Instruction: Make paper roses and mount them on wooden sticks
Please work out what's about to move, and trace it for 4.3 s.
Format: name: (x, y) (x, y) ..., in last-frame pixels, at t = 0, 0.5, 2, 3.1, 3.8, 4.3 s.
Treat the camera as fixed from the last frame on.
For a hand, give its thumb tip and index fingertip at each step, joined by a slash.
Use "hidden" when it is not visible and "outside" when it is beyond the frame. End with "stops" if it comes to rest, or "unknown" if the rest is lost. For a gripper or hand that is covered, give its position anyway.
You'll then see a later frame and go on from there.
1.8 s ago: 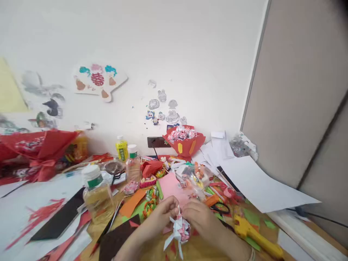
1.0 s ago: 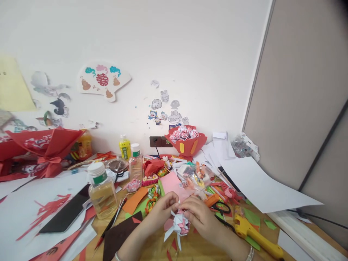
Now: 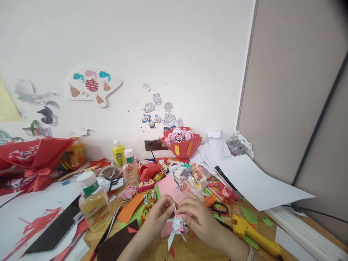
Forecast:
pink and white paper rose: (179, 224) (175, 202) (178, 203) (176, 203) (177, 203) (176, 205)
left hand: (177, 206)/(173, 209) (166, 194)/(164, 198) (179, 212)/(174, 198) stops
right hand: (180, 216)/(174, 218) (187, 201)/(181, 194) (184, 205)/(182, 191) (182, 209)/(175, 196) (183, 207)/(177, 193) (181, 208)/(174, 198)

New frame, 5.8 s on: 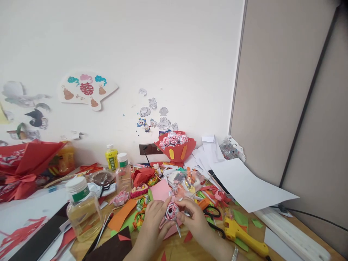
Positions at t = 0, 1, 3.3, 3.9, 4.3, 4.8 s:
pink and white paper rose: (172, 211) (155, 197) (151, 196) (152, 197) (155, 194) (173, 168)
thin wooden stick: hidden hidden hidden (199, 162) (186, 170) (215, 179)
left hand: (173, 220)/(172, 197) (160, 199)/(152, 191) (155, 197)/(148, 188) (155, 198)/(150, 189) (158, 197)/(153, 185) (175, 172)/(170, 159)
right hand: (176, 213)/(173, 206) (186, 202)/(181, 200) unknown

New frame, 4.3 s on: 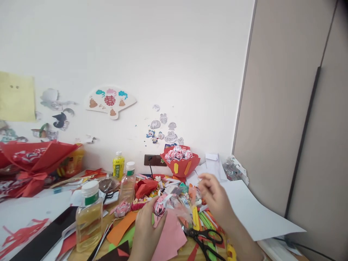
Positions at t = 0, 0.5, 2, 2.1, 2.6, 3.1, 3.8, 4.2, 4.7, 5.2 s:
pink and white paper rose: (160, 207) (184, 183) (185, 186) (186, 186) stops
thin wooden stick: (195, 186) (223, 198) (229, 220) (230, 220) (215, 202) (202, 188) (218, 203) (222, 203) stops
left hand: (164, 211)/(159, 198) (184, 187)/(180, 173) (182, 190)/(184, 174) (183, 190)/(184, 175) stops
right hand: (202, 183)/(197, 178) (197, 181)/(189, 180) (195, 185)/(187, 182) (196, 184)/(188, 183) (199, 183)/(196, 181) (197, 182)/(194, 189) (200, 185)/(193, 185) (200, 188)/(194, 183) stops

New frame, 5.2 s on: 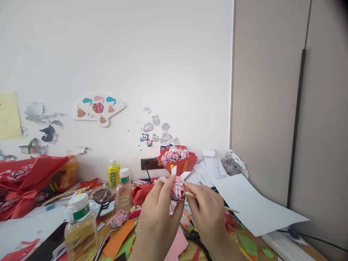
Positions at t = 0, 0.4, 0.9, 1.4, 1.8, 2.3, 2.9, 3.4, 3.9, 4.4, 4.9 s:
pink and white paper rose: (178, 189) (178, 189) (178, 189) (178, 190) (179, 191) (180, 192) (182, 195) (181, 195) (182, 197) (182, 199) (176, 200)
thin wooden stick: (212, 203) (214, 205) (215, 206) (216, 207) (222, 212) (222, 213) (223, 213) (225, 211) (232, 213) (227, 208) (229, 205)
left hand: (175, 195)/(175, 177) (175, 195)/(175, 176) (173, 195)/(174, 177) (174, 195)/(175, 178) (174, 197)/(177, 177) (175, 197)/(177, 178) (174, 202)/(183, 182) (174, 202)/(182, 182) (173, 204)/(184, 184) (175, 206)/(184, 185) (182, 210)/(180, 185)
right hand: (189, 190)/(183, 186) (190, 190)/(185, 186) (188, 191)/(184, 183) (189, 189)/(185, 185) (190, 189)/(186, 188) (192, 188)/(189, 194) (192, 191)/(192, 200) (192, 191)/(194, 201) (194, 193)/(198, 207) (193, 195)/(196, 209) (193, 190)/(197, 194)

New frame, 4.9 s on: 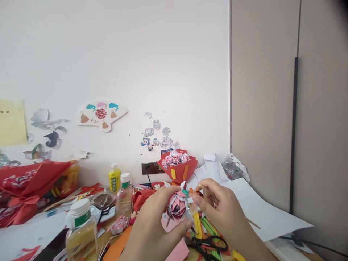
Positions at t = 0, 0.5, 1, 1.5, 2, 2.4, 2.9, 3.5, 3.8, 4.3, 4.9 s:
pink and white paper rose: (177, 205) (172, 205) (176, 201) (179, 203) (181, 205) stops
thin wooden stick: (228, 210) (218, 217) (226, 214) (226, 212) (230, 222) (234, 223) (235, 227) (229, 220) (228, 221) (227, 220) (226, 218)
left hand: (183, 216)/(180, 190) (180, 206)/(175, 188) (176, 201)/(176, 189) (177, 202)/(179, 191) (180, 202)/(182, 195) stops
right hand: (193, 195)/(197, 199) (190, 200)/(194, 214) (197, 191)/(192, 191) (190, 196)/(185, 199) (192, 197)/(185, 196) (191, 200)/(185, 200) (192, 197)/(187, 202) (191, 198)/(192, 204) (192, 197)/(190, 203) (193, 198)/(187, 203) (193, 197)/(191, 201)

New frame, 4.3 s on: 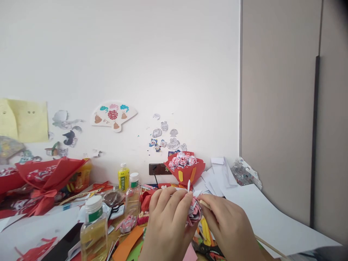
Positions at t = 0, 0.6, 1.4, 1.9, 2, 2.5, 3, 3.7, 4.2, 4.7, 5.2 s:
right hand: (206, 202)/(199, 206) (206, 201)/(203, 205) (206, 203)/(200, 203) (205, 201)/(203, 206) (205, 203)/(200, 203) (206, 202)/(202, 203) (206, 203)/(200, 202) (205, 203)/(200, 203) (206, 202)/(199, 201) (208, 207)/(197, 197) (208, 207)/(197, 190)

